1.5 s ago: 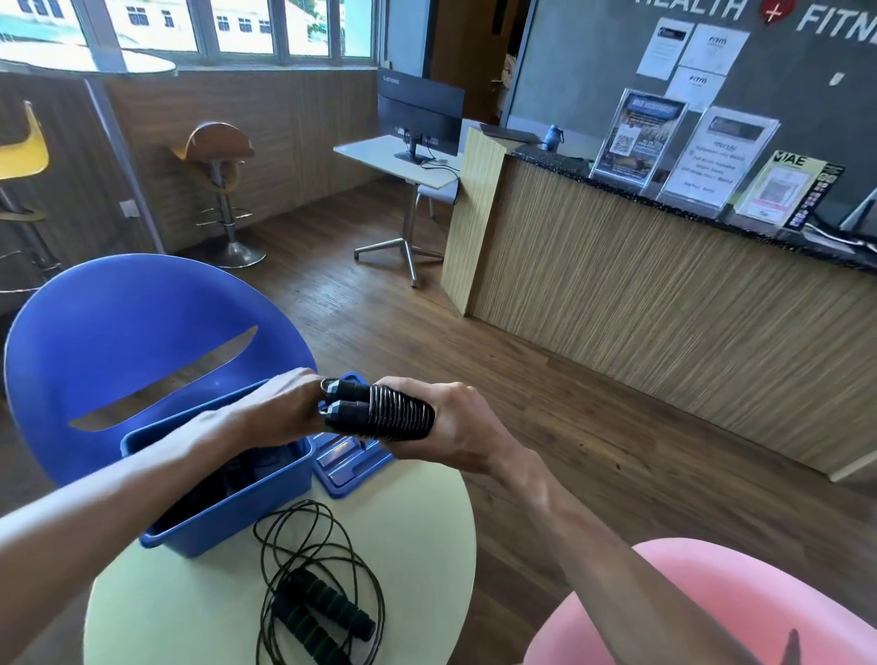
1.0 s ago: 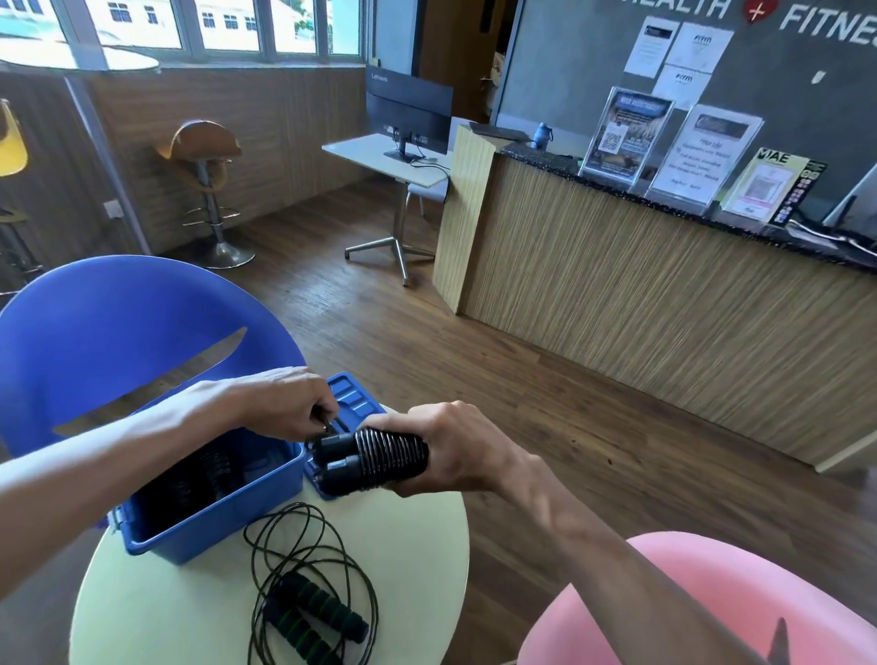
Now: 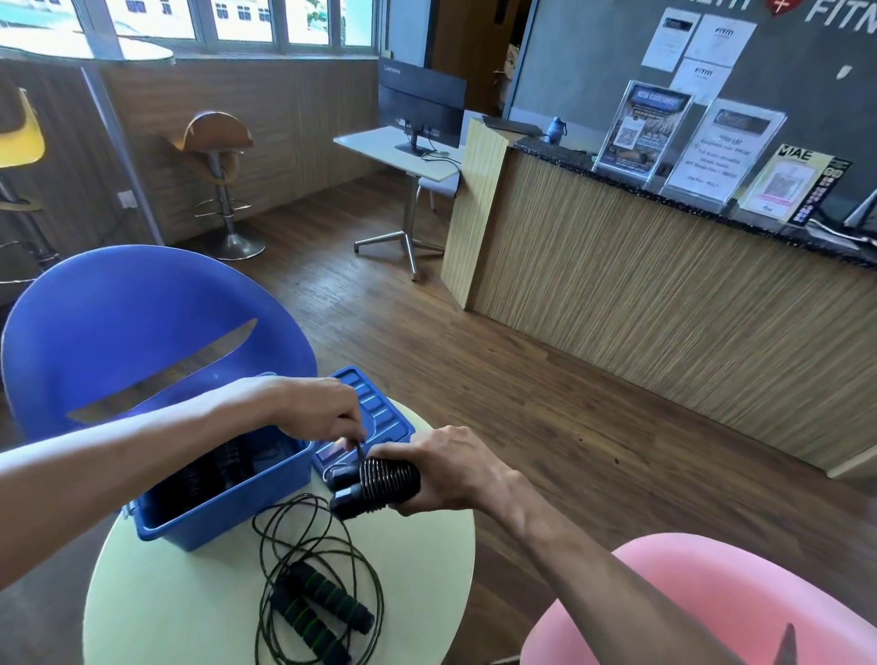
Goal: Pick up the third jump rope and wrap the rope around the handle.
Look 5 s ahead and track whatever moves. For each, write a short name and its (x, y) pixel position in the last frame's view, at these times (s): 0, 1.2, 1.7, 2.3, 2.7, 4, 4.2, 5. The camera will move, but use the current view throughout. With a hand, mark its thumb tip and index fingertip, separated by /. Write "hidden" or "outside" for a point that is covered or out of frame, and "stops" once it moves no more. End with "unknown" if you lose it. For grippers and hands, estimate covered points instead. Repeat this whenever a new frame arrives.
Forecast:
black jump rope: (384, 481) (396, 408) (399, 407) (403, 408) (401, 418) (408, 408) (383, 407) (384, 390)
left hand: (366, 432)/(347, 448) (367, 411)/(370, 405) (363, 398)/(377, 407) (382, 416)/(381, 423) (377, 425)/(376, 430) (372, 395)/(357, 403) (366, 388)/(350, 399) (363, 384)/(365, 391)
right hand: (390, 492)/(367, 444) (393, 423)/(399, 381) (398, 422)/(404, 379) (405, 423)/(409, 380) (407, 429)/(408, 388) (384, 413)/(399, 407) (382, 437)/(388, 372) (379, 409)/(396, 373)

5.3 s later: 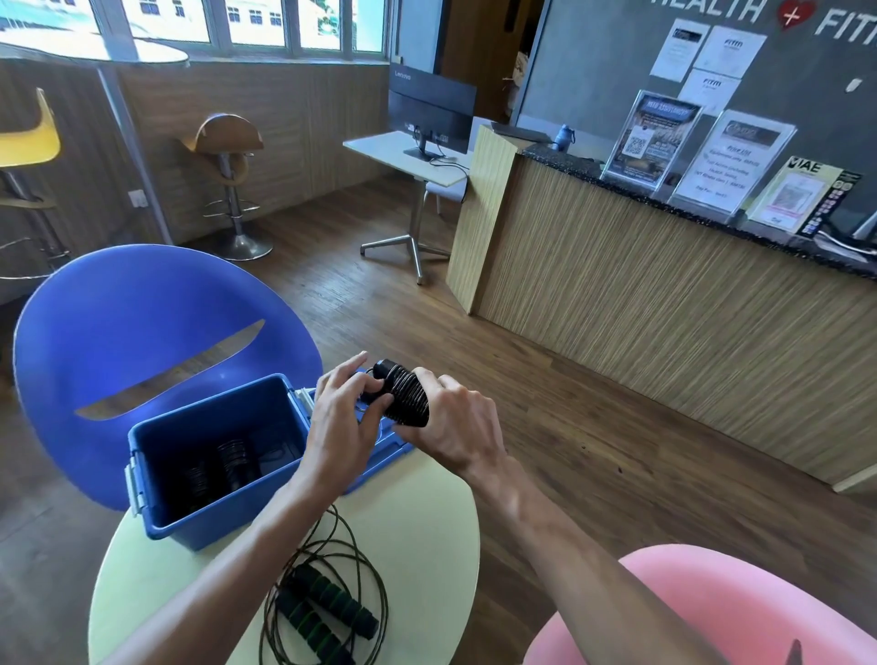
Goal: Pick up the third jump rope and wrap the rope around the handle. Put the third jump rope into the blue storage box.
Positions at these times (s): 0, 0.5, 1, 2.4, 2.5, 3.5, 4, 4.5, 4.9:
black jump rope: (404, 394) (396, 399) (395, 407) (388, 418) (385, 423) (363, 445) (269, 424) (270, 427) (263, 427)
left hand: (386, 400)/(382, 394) (371, 399)/(366, 396) (370, 392)/(376, 405) (367, 466)/(382, 376) (364, 447)/(378, 383) (332, 470)/(308, 402) (213, 440)/(190, 424) (191, 439)/(170, 417) (192, 440)/(173, 419)
right hand: (396, 418)/(415, 375) (381, 419)/(406, 382) (385, 419)/(407, 392) (374, 441)/(392, 385) (366, 450)/(385, 390) (344, 478)/(373, 420) (261, 442)/(278, 390) (255, 458)/(262, 418) (230, 453)/(264, 424)

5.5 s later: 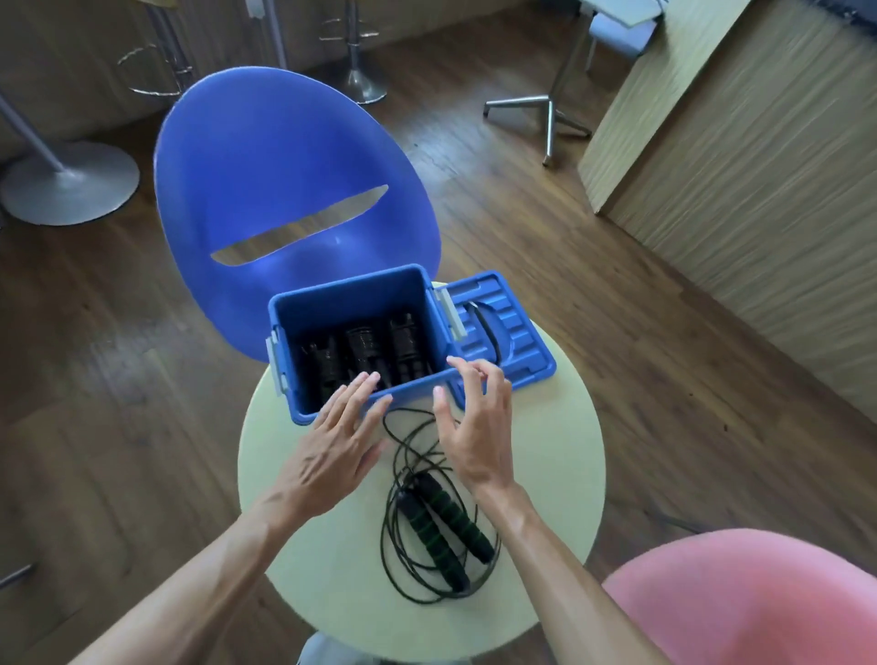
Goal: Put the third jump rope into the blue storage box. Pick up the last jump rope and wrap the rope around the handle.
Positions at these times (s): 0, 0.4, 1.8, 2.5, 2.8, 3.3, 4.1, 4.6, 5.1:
jump rope with green-striped black handles: (441, 527) (431, 530) (594, 390) (643, 327) (684, 307) (683, 284) (614, 392) (643, 354) (632, 369)
left hand: (388, 448)/(390, 405) (404, 545)/(444, 500) (651, 444)/(645, 412) (573, 402)/(574, 435) (626, 432)/(624, 452) (792, 446)/(753, 416) (663, 427)/(651, 436) (809, 472)/(807, 446) (733, 460)/(764, 499)
right hand: (445, 402)/(460, 373) (432, 566)/(470, 511) (663, 438)/(666, 402) unknown

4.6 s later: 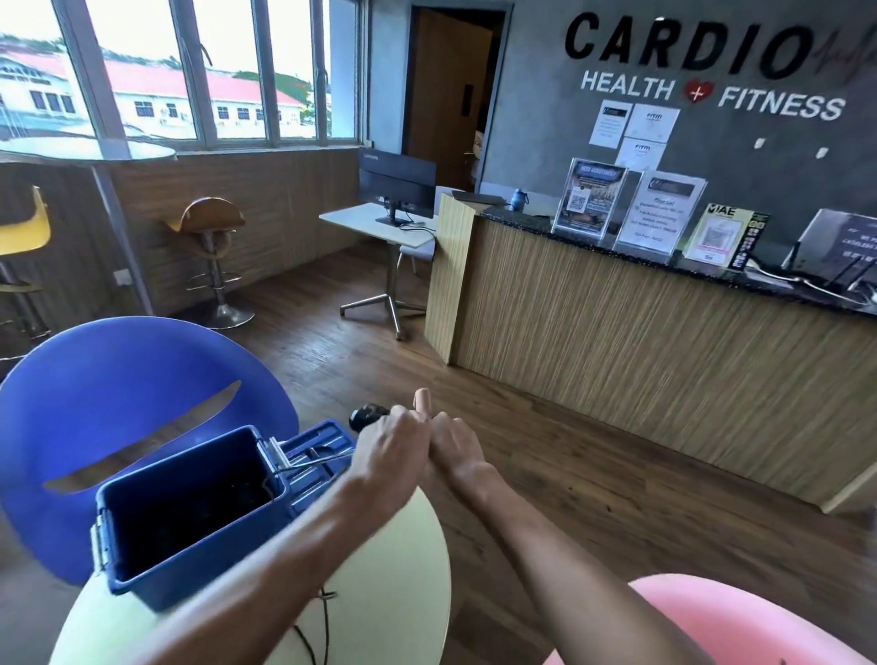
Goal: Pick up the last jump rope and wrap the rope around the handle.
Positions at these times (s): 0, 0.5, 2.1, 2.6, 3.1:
jump rope with green-striped black handles: (374, 420) (375, 434) (374, 429) (349, 466) (341, 491)
left hand: (406, 433)/(413, 423) (395, 450)/(407, 463) (397, 485)/(396, 523) unknown
right hand: (421, 428)/(428, 408) (417, 422)/(403, 388) (403, 437)/(392, 375) (374, 483)/(348, 414) (343, 523)/(374, 458)

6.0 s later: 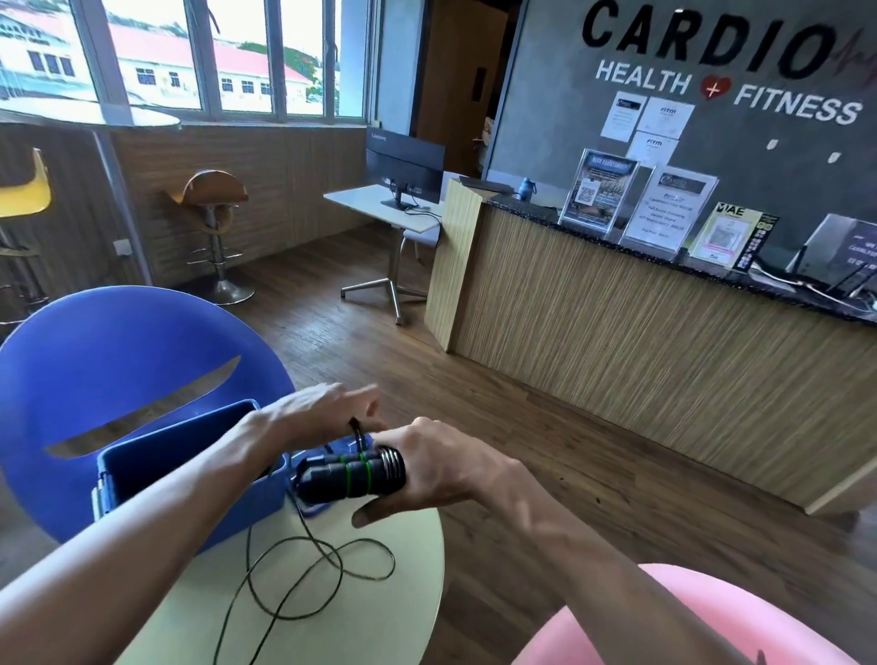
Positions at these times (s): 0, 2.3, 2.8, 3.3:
jump rope with green-striped black handles: (356, 474) (352, 467) (373, 441) (393, 418)
left hand: (396, 424)/(375, 409) (404, 371)/(384, 370) unknown

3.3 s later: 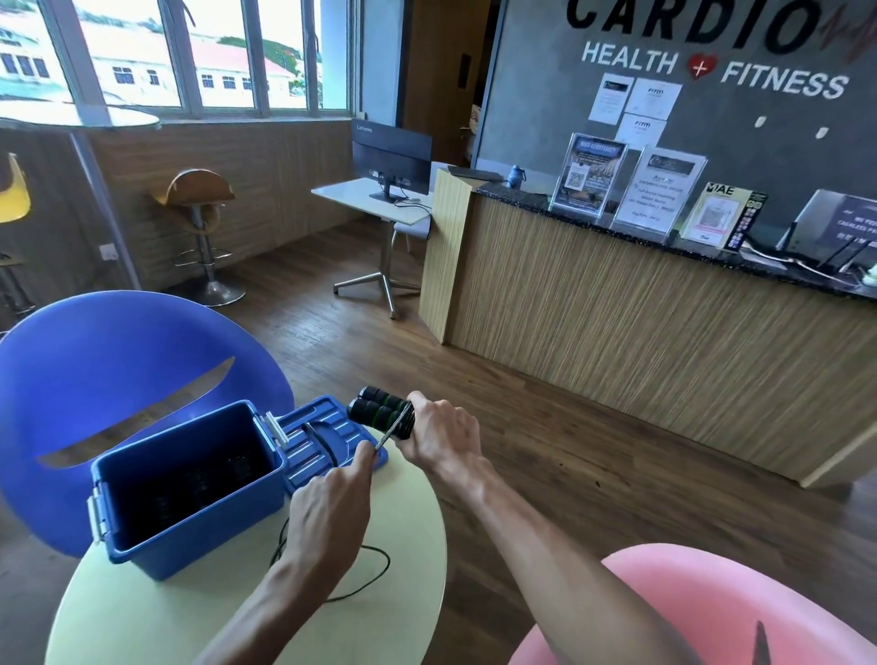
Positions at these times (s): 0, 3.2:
jump rope with green-striped black handles: (388, 413) (350, 492)
left hand: (349, 498)/(359, 481) (368, 443)/(333, 440)
right hand: (396, 430)/(410, 412) (339, 534)/(365, 499)

